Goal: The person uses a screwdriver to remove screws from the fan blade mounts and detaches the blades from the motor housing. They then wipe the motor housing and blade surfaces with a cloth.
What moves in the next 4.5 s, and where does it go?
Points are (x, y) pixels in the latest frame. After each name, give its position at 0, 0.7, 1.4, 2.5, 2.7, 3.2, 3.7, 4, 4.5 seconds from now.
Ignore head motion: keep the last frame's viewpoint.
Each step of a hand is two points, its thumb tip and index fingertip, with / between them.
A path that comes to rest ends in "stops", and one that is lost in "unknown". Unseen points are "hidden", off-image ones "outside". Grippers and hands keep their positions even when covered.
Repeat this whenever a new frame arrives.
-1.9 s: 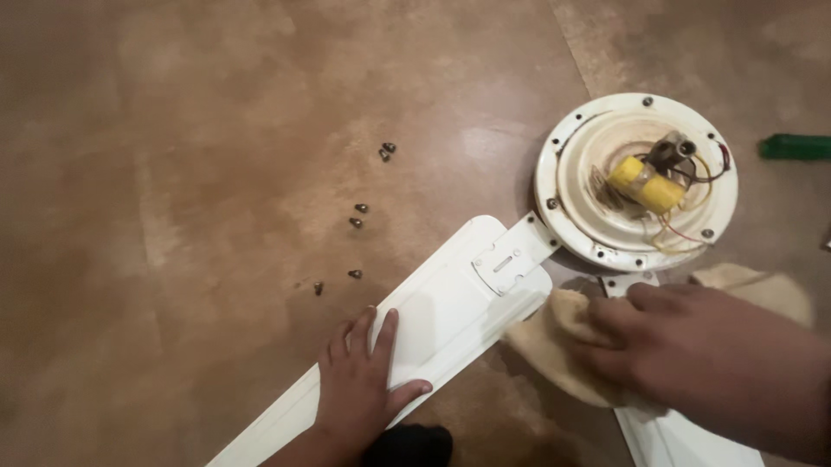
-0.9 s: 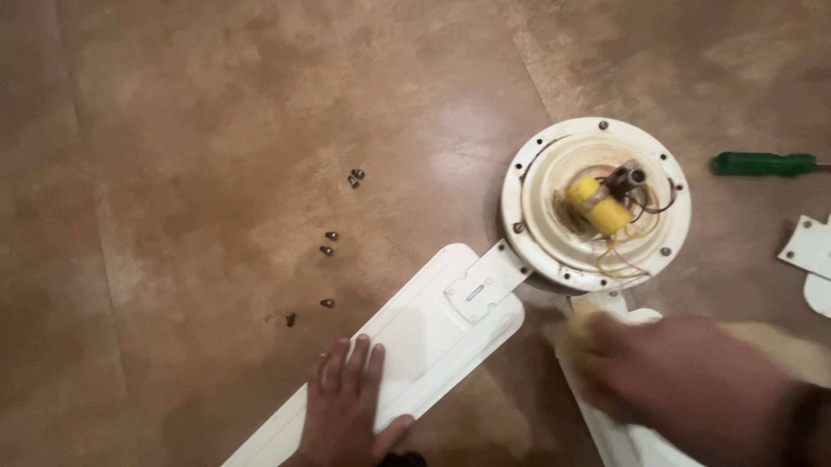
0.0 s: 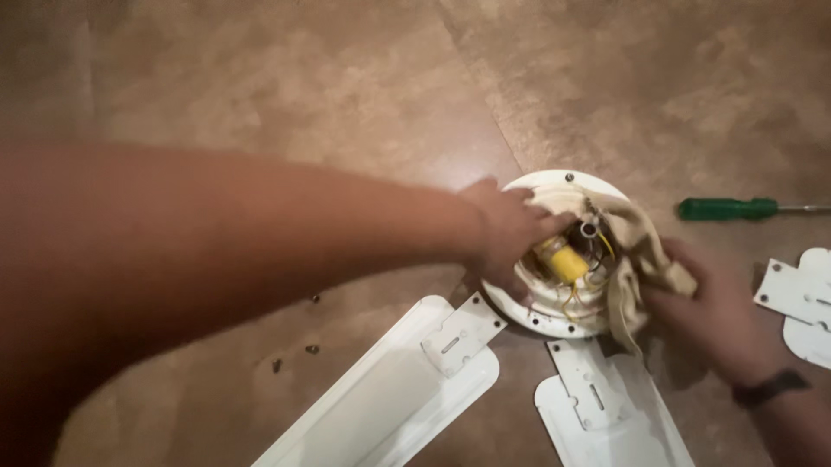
beige cloth: (634, 266) (634, 296) (591, 307) (795, 327) (765, 340) (809, 430) outside (781, 453) (781, 453)
white fan blade: (610, 428) (610, 428) (610, 428) (610, 428) (610, 428) (610, 428) (610, 428) (610, 428) (622, 457)
left hand: (521, 307)/(578, 213) (538, 262)/(552, 217) (562, 267)/(546, 224) (563, 269)/(548, 230) (563, 268)/(548, 230) (566, 252)/(564, 203) (471, 279)/(468, 238) (498, 280)/(468, 263) (504, 295)/(476, 304)
right hand: (643, 287)/(640, 244) (637, 336)/(643, 280) (570, 333)/(593, 298) (779, 344)/(825, 319) (766, 372)/(805, 347) (780, 405)/(816, 405) (787, 407)/(811, 401) (560, 423)/(624, 363) (549, 451)/(604, 364)

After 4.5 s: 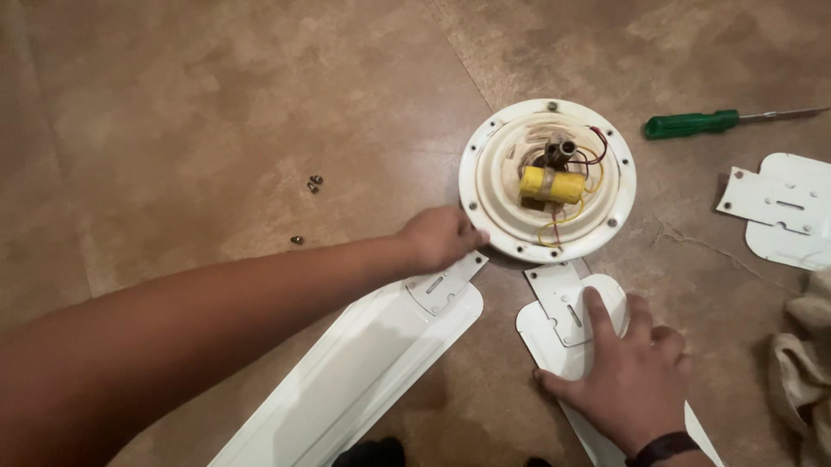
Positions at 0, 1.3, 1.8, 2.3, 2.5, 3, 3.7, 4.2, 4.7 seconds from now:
round white fan motor housing: (548, 180) (529, 175) stops
white fan blade: (613, 380) (624, 368) (622, 359) (621, 354) (615, 353) stops
left hand: (488, 237)/(461, 250) (542, 344)/(513, 320) (542, 325)/(543, 330) (546, 315)/(547, 316) (541, 308)/(545, 310) (537, 308)/(539, 304) (539, 314)/(535, 314) (545, 318)/(538, 313) (522, 275)/(520, 278)
right hand: (543, 380)/(592, 292) (569, 376)/(615, 301) (568, 376)/(617, 301) (567, 372)/(630, 295) (564, 368)/(630, 293) (562, 368)/(620, 299) (558, 369)/(628, 299) (558, 373)/(630, 294) (555, 375)/(628, 295)

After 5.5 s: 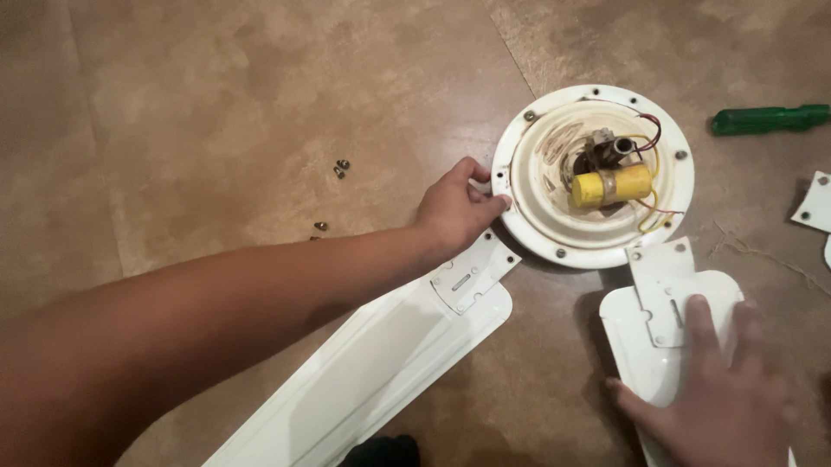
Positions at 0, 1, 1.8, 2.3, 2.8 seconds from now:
beige cloth: hidden hidden (626, 350) (580, 353) (556, 345)
white fan blade: (691, 379) (721, 381) stops
left hand: (503, 200)/(487, 186) (498, 207)/(475, 196) (574, 229)/(511, 129) (582, 237)/(504, 138) (587, 243)/(503, 132)
right hand: (618, 386)/(703, 299) (749, 328)/(754, 328) (626, 266)/(634, 245) (576, 285)/(592, 286) (576, 261)/(590, 265)

